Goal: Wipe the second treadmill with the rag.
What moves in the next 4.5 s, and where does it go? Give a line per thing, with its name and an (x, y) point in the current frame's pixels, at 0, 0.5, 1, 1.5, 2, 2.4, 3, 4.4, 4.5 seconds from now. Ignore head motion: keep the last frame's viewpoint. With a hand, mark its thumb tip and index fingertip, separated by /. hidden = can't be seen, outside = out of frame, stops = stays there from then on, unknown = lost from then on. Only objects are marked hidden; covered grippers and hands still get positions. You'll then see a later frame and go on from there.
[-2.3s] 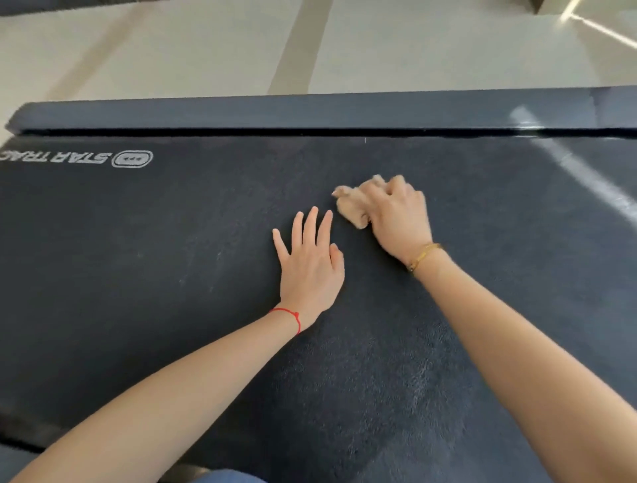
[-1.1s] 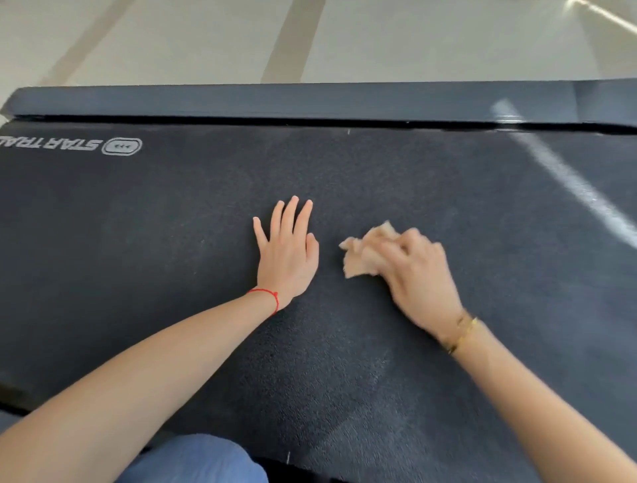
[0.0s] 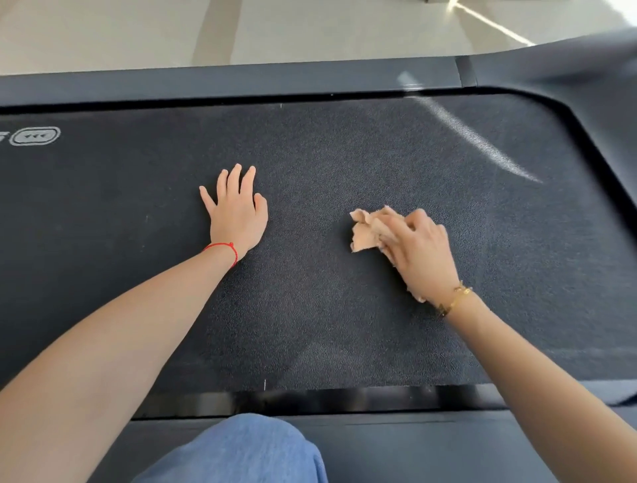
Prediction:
beige rag: (373, 229) (365, 277) (367, 316) (423, 230) (477, 172) (491, 120) (469, 104) (510, 243) (489, 268)
left hand: (254, 195)/(250, 167) (254, 195)/(247, 170) (255, 196)/(249, 172) (329, 203)/(322, 178) (391, 187)/(382, 162) (394, 187)/(381, 161) (392, 186)/(380, 161) (391, 190)/(381, 166) (392, 192)/(380, 167)
right hand: (384, 236)/(382, 215) (375, 285)/(368, 257) (380, 326)/(368, 301) (439, 245)/(431, 223) (494, 180)/(492, 169) (501, 129)/(510, 120) (477, 115)/(488, 101) (520, 259)/(527, 232) (505, 287)/(503, 258)

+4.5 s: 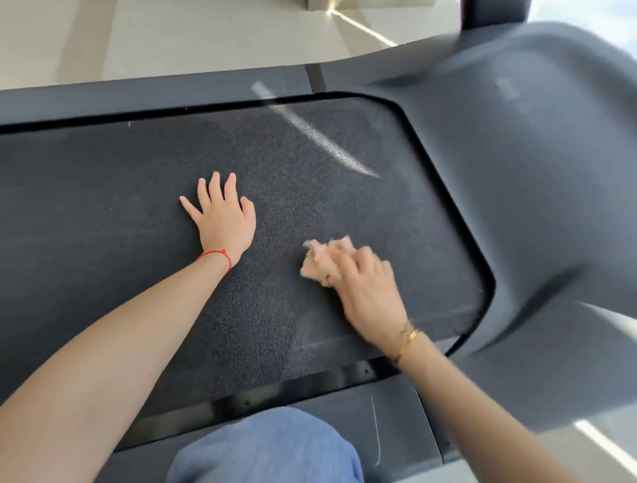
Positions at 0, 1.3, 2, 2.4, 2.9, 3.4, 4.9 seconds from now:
beige rag: (325, 261) (420, 212) (365, 110) (351, 145) (392, 224) (359, 284) (378, 252)
left hand: (240, 200)/(229, 176) (334, 203)/(330, 176) (340, 200)/(333, 171) (338, 200)/(331, 171) (337, 199)/(331, 172) (313, 237)/(309, 207) (304, 252)/(300, 219)
right hand: (339, 276)/(337, 250) (430, 225)/(444, 222) (374, 120)/(386, 104) (360, 153)/(365, 134) (395, 238)/(403, 216) (369, 302)/(372, 284) (387, 264)/(398, 242)

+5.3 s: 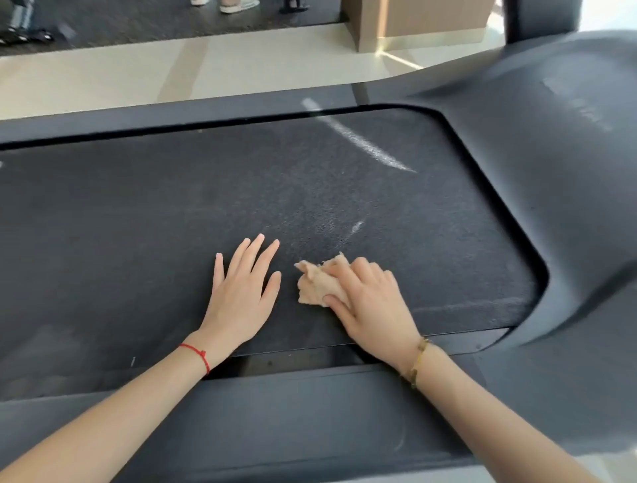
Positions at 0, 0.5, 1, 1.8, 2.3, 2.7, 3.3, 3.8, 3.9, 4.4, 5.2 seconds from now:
beige rag: (322, 283) (282, 257) (247, 258) (229, 273) (228, 258) (195, 288) (295, 244) (281, 237) (245, 260) (201, 281) (96, 265)
left hand: (274, 273)/(272, 240) (205, 294)/(207, 262) (161, 289)/(159, 256) (166, 264)/(162, 233) (164, 265)/(162, 235) (162, 266)/(161, 235) (228, 254)/(228, 224) (204, 254)/(204, 224) (186, 258)/(187, 228) (126, 278)/(133, 245) (65, 280)/(65, 251)
right hand: (326, 296)/(327, 272) (297, 261)/(280, 241) (250, 277)/(240, 252) (233, 283)/(234, 254) (238, 266)/(235, 240) (209, 295)/(190, 275) (304, 257)/(288, 236) (299, 253)/(270, 228) (265, 273)/(238, 249) (211, 292)/(199, 264) (102, 273)/(103, 265)

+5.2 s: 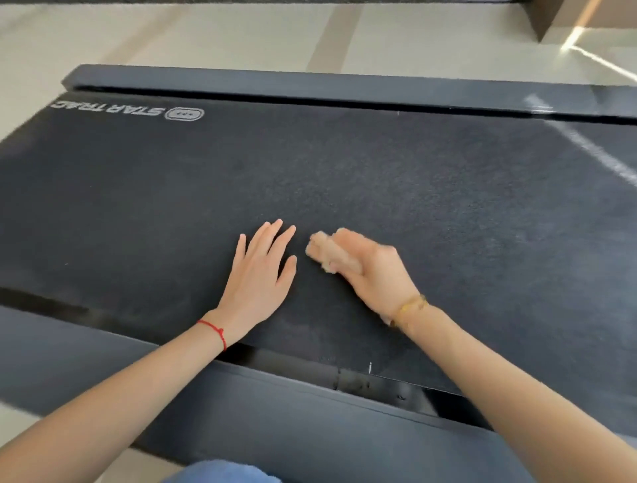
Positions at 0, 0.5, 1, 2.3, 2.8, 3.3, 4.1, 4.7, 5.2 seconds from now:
beige rag: (330, 252) (334, 221) (297, 209) (148, 257) (194, 196) (182, 191) (151, 196) (154, 184) (159, 174)
left hand: (290, 256)/(289, 225) (246, 266)/(249, 233) (207, 239)/(207, 211) (140, 222)/(145, 194) (134, 220)/(138, 192) (109, 217)/(112, 190) stops
right hand: (336, 262)/(336, 253) (348, 232)/(339, 216) (311, 214)/(305, 197) (150, 269)/(150, 243) (196, 203)/(205, 191) (188, 198)/(185, 182) (156, 209)/(156, 180) (166, 185)/(161, 167) (169, 181)/(169, 159)

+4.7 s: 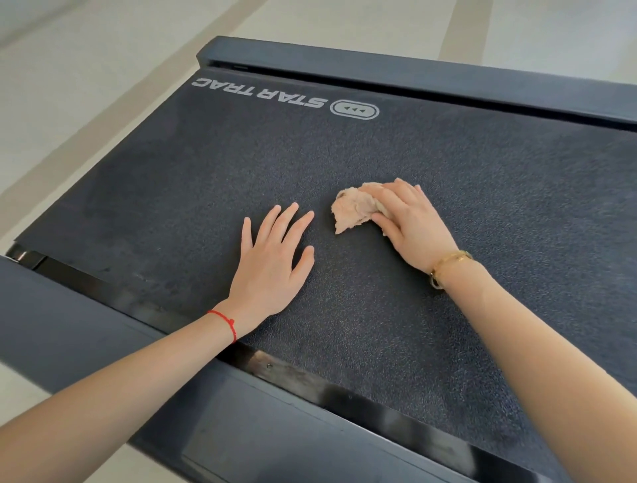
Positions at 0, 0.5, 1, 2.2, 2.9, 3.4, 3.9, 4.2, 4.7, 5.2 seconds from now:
beige rag: (357, 207) (361, 194) (355, 198) (317, 149) (302, 175) (268, 250) (257, 241) (266, 242) (255, 246) (211, 295)
left hand: (307, 245)/(307, 211) (308, 245)/(308, 210) (308, 245)/(308, 210) (260, 193)/(260, 162) (258, 194)/(258, 163) (255, 196)/(255, 165) (234, 207)/(240, 177) (202, 225)/(211, 195) (199, 227)/(207, 200) (199, 228)/(207, 201)
right hand: (377, 212)/(367, 187) (377, 207)/(375, 177) (375, 212)/(367, 181) (324, 165)/(319, 141) (318, 191)/(315, 170) (278, 280)/(276, 247) (253, 271)/(263, 241) (278, 268)/(283, 242) (271, 269)/(272, 243) (231, 315)/(221, 285)

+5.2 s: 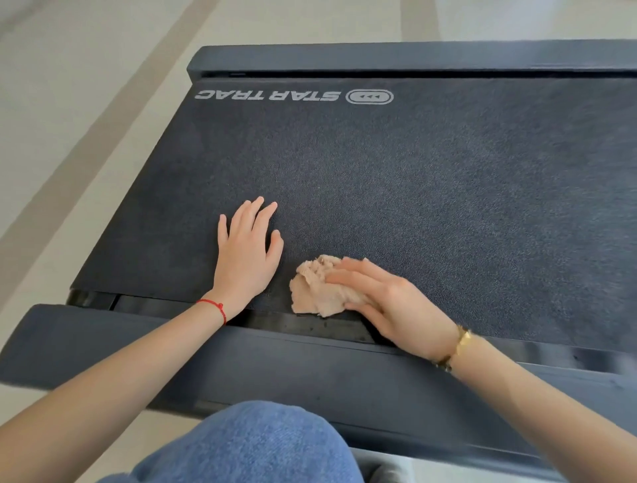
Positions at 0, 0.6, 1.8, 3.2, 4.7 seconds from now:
beige rag: (322, 287) (373, 214) (364, 162) (431, 179) (413, 240)
left hand: (272, 232)/(271, 206) (274, 230)/(272, 204) (273, 228)/(273, 204) (274, 232)/(272, 205) (351, 217)/(345, 187)
right hand: (347, 299)/(329, 276) (391, 231)/(387, 207) (392, 174)/(377, 154) (453, 202)/(441, 178) (430, 270)/(421, 236)

